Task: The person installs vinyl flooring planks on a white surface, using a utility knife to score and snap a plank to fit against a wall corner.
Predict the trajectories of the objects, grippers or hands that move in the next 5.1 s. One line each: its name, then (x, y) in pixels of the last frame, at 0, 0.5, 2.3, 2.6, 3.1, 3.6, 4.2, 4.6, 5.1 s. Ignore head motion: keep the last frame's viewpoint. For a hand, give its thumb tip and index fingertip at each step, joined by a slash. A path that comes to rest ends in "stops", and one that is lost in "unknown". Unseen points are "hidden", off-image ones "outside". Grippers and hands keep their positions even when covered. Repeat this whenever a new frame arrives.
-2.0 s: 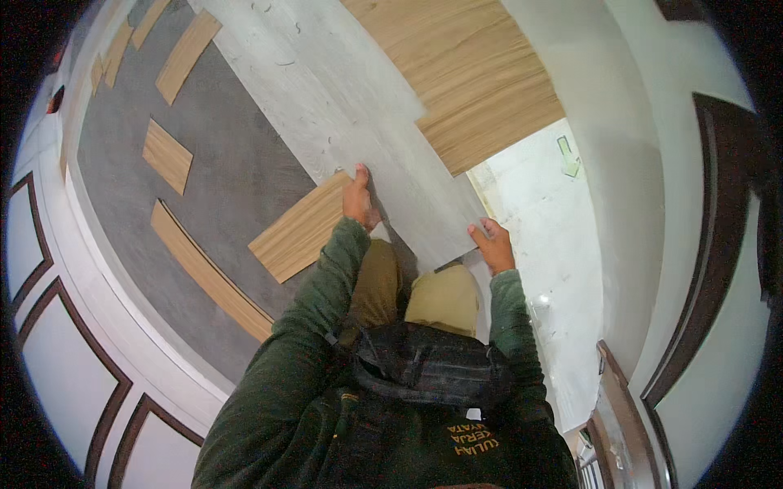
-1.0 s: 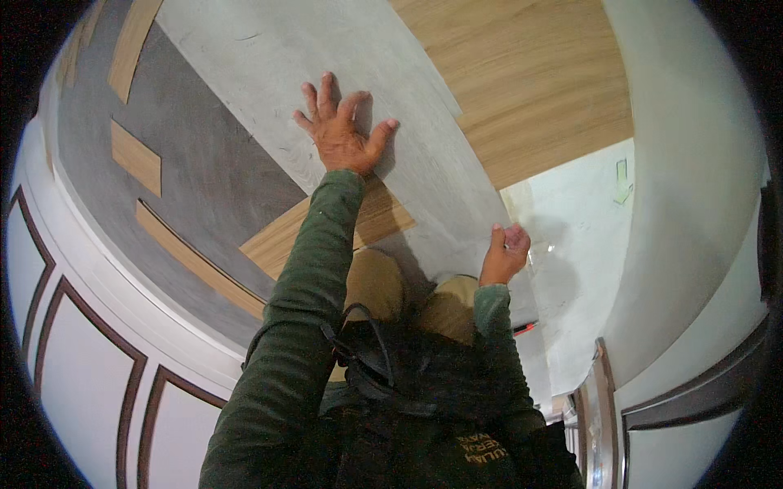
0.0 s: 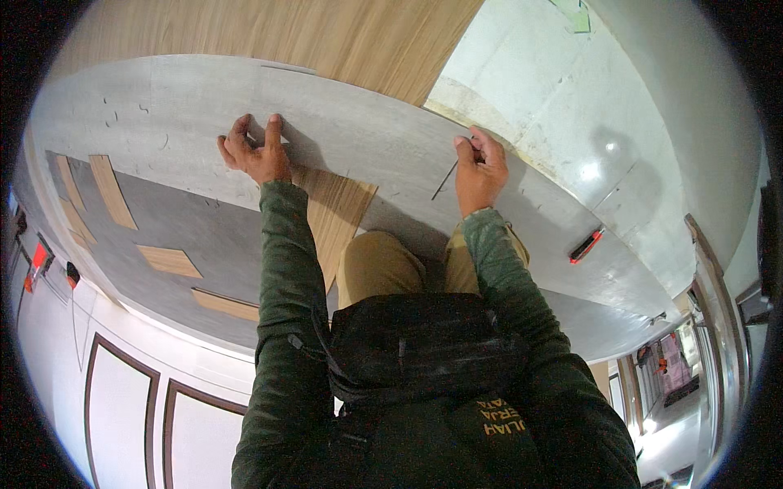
right hand: (461, 142)/(472, 133) (460, 144)/(471, 135) (463, 148)/(473, 141) (463, 148)/(472, 141) (465, 147)/(474, 140) (473, 148)/(479, 142) stops

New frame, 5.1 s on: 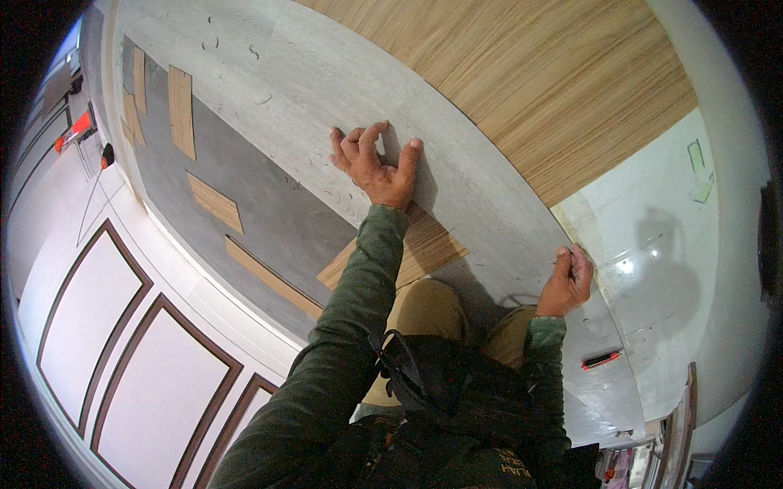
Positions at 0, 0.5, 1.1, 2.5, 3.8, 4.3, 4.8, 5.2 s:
grey vinyl plank: (455, 191) (458, 181) (463, 176) (477, 178) stops
red and black utility knife: (601, 359) (601, 359) (601, 359) (549, 201) (499, 153) (500, 153) (517, 169) (524, 178)
left hand: (418, 143)/(388, 126) (442, 144)/(400, 116) (495, 150)/(436, 114) (488, 153)/(457, 124) unknown
right hand: (561, 250)/(568, 246) (556, 242)/(565, 239) (553, 240)/(564, 235) (546, 217)/(556, 188) (497, 166)/(521, 171) (495, 163)/(519, 170) (513, 176)/(530, 182) (518, 188)/(537, 192)

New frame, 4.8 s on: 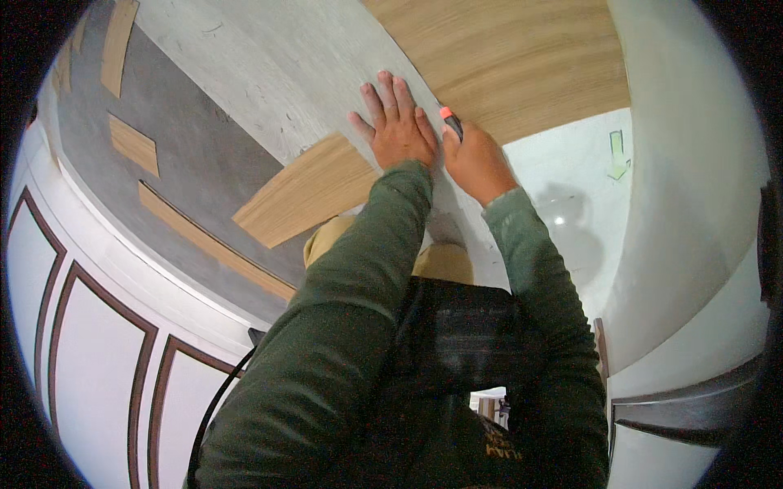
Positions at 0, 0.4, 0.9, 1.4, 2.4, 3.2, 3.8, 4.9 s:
grey vinyl plank: (398, 125) (398, 125) (398, 125) (398, 125) (398, 125) (403, 111) (399, 105) (256, 136)
long wood-look vinyl plank: (308, 192) (308, 192) (308, 192) (308, 192) (308, 192) (308, 192) (284, 201) (346, 216)
red and black utility knife: (451, 122) (454, 130) (470, 158) (478, 172) (511, 199) hidden hidden hidden
left hand: (418, 112)/(396, 79) (415, 109)/(394, 77) (414, 108)/(392, 76) (415, 106)/(393, 74) (421, 102)/(400, 69) (360, 156)/(323, 123) (361, 154)/(333, 115) (288, 216)/(289, 203)
right hand: (445, 128)/(457, 136) (448, 139)/(462, 145) (463, 165)/(476, 171) (472, 180)/(485, 186) (504, 211)/(513, 208) (473, 199)/(509, 183) (463, 174)/(484, 172) (477, 231)/(496, 213)

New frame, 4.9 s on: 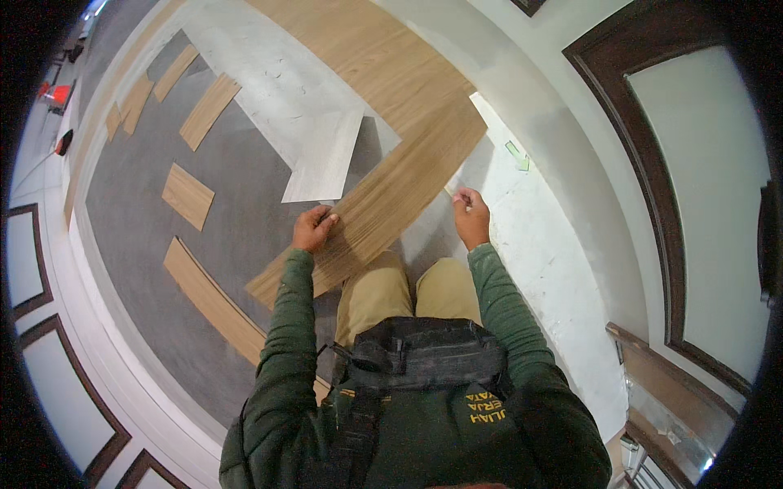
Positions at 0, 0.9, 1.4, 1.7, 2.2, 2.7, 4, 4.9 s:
long wood-look vinyl plank: (379, 202) (455, 317) (457, 353) (456, 353) (460, 346) (457, 360) (479, 348) (420, 325)
left hand: (336, 217)/(335, 216) (375, 297)/(370, 284) (400, 294)/(411, 281) (404, 295)/(416, 284) (404, 289)/(417, 280) (396, 290)/(417, 281) (411, 263)/(429, 260) (416, 237)/(404, 225)
right hand: (455, 199)/(461, 189) (555, 295)/(572, 275) (544, 328)/(564, 315) (541, 323)/(560, 307) (541, 322)/(555, 310) (533, 342)/(558, 328) (534, 350)/(568, 331) (565, 283)/(547, 263)

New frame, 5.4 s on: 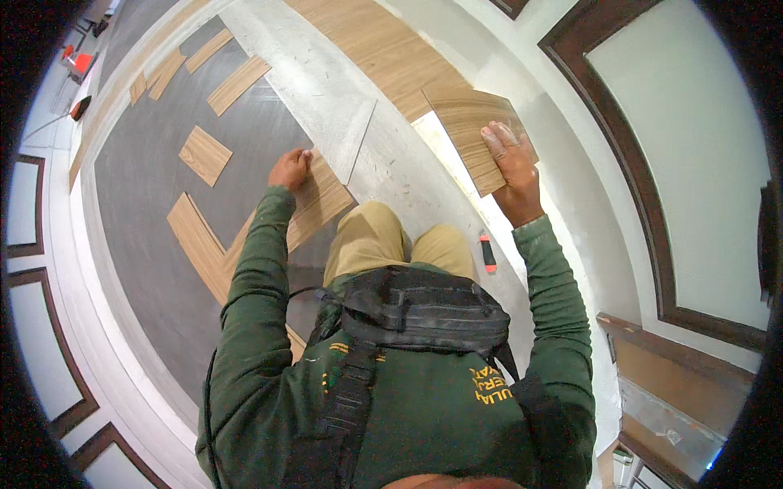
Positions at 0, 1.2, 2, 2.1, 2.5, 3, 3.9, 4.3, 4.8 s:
long wood-look vinyl plank: (300, 210) (273, 240) stops
short wood-look vinyl plank piece: (475, 134) (455, 127) (457, 132) (457, 132) (455, 132) stops
left hand: (307, 151)/(305, 154) (410, 134)/(404, 126) (410, 140)/(389, 117) (410, 140)/(390, 118) (411, 139)/(391, 118) (411, 141)/(392, 120) (412, 141)/(393, 121) (409, 144)/(389, 124) (407, 147)/(389, 125)
right hand: (485, 165)/(482, 132) (466, 144)/(464, 145) (465, 141)/(465, 147) (465, 141)/(464, 148) (463, 141)/(465, 155) (458, 135)/(467, 135) (428, 135)/(441, 122) (463, 117)/(476, 107) (460, 117)/(474, 109)

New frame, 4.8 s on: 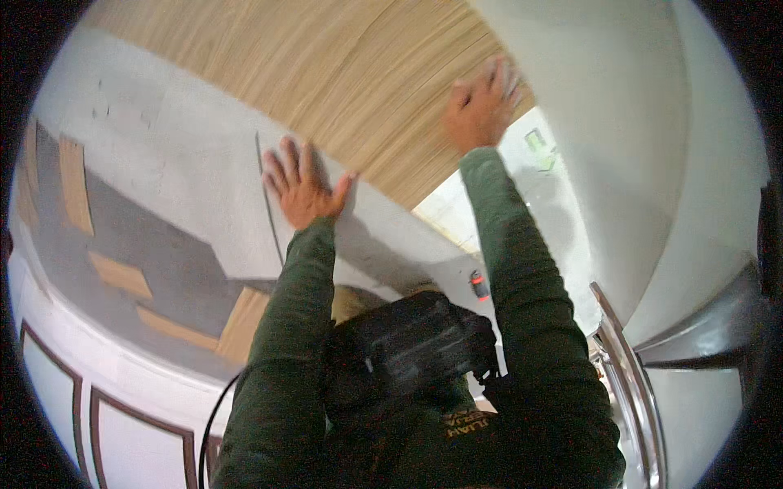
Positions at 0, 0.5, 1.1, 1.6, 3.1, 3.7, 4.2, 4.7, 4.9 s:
short wood-look vinyl plank piece: (447, 144) (447, 144) (447, 144) (447, 144) (458, 295) (403, 396) (375, 407) (373, 395) (375, 396)
red and black utility knife: (480, 285) (480, 285) (480, 285) (480, 285) (480, 285) (489, 279) outside outside outside
left hand: (354, 174)/(306, 140) (329, 158)/(306, 131) (337, 154)/(299, 126) (340, 149)/(302, 121) (463, 358)/(462, 321) (420, 480)/(416, 443) (405, 483)/(397, 452) (381, 476)/(381, 450) (378, 478)/(382, 453)
right hand: (460, 83)/(494, 62) (414, 128)/(440, 101) (395, 119)/(418, 95) (400, 121)/(428, 96) (459, 287)/(470, 274) (472, 280)/(485, 268) (448, 470)/(451, 465) (408, 482)/(410, 470) (402, 482)/(405, 471)

